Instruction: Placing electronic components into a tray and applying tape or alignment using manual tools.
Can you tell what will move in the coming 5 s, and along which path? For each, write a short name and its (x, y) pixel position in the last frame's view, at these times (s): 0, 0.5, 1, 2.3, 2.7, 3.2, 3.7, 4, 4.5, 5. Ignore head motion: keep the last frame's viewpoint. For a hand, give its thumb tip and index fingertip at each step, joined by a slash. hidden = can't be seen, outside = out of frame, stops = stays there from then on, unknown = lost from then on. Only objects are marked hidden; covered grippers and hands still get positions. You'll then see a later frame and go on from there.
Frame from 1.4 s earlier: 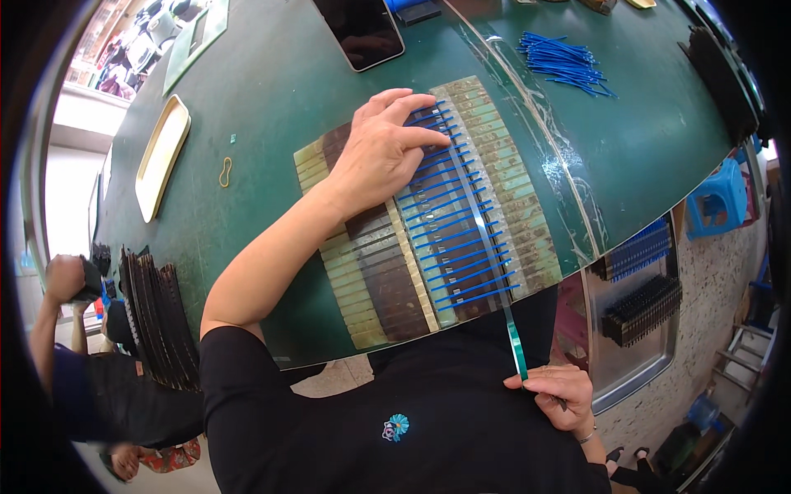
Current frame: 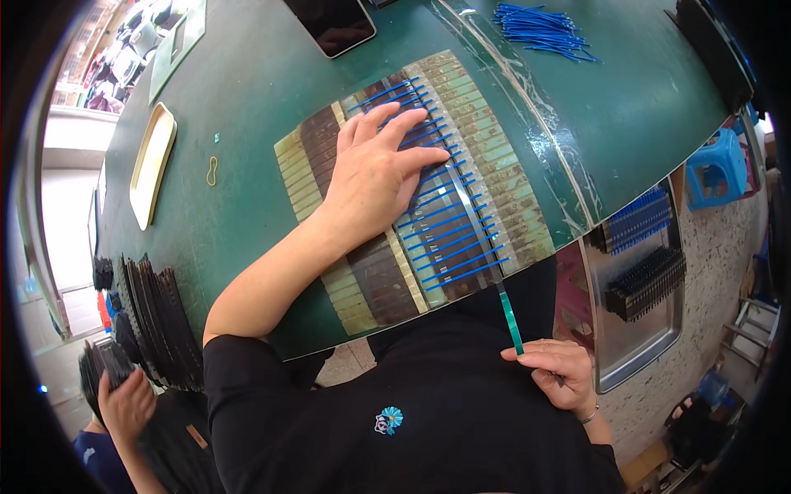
green tape roll: (512, 324) (508, 322) (511, 320) (526, 313) (510, 333) (509, 329) (502, 334) (502, 328) (473, 308) (427, 285)
small dark snips: (559, 378) (555, 379) (556, 374) hidden hidden (552, 381) (487, 368) (478, 339) (465, 326) (490, 251)
left hand: (415, 169)/(436, 158) (426, 190)/(439, 180) (429, 190)/(451, 178) (467, 242)/(485, 219) (441, 243)/(469, 226) (446, 256)/(472, 245) (421, 251)/(445, 235) (445, 264)/(472, 247) (458, 284)/(467, 247) (448, 257)/(446, 233)
right hand: (528, 371)/(515, 358) (526, 371)/(512, 358) (527, 367)/(512, 355) (544, 363)/(530, 353) (529, 377)/(512, 368) (527, 375)/(511, 366) (492, 378)/(479, 364) (486, 360)/(473, 345) (476, 358)/(460, 343) (527, 280)/(503, 292)

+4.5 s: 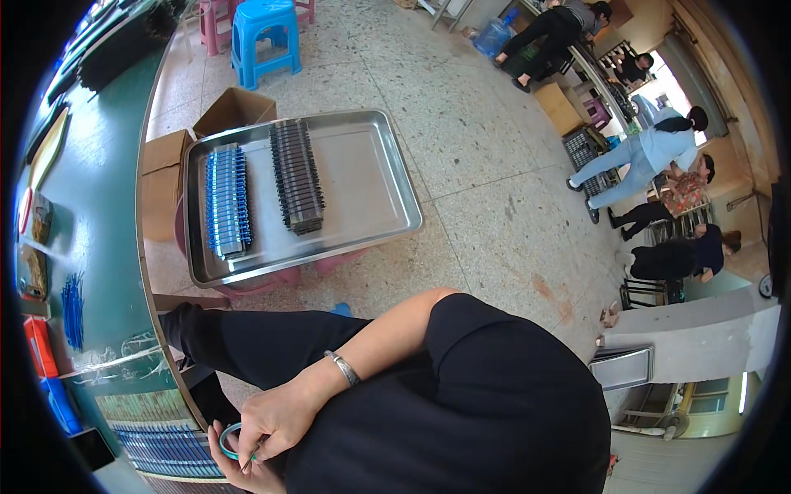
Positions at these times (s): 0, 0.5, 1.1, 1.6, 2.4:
green tape roll: (241, 441) (249, 449) (274, 414) (268, 411) (205, 383)
small dark snips: (257, 448) (203, 415) (221, 390) (218, 397) (125, 327)
left hand: (234, 438)/(206, 427) (222, 435)/(209, 427) (248, 415)/(232, 407) (247, 412)/(231, 403) (192, 380)/(171, 375)
right hand: (264, 461)/(252, 470) (201, 412)/(226, 418) (202, 403)/(221, 381) (198, 411)/(206, 385) (190, 380)/(173, 386)

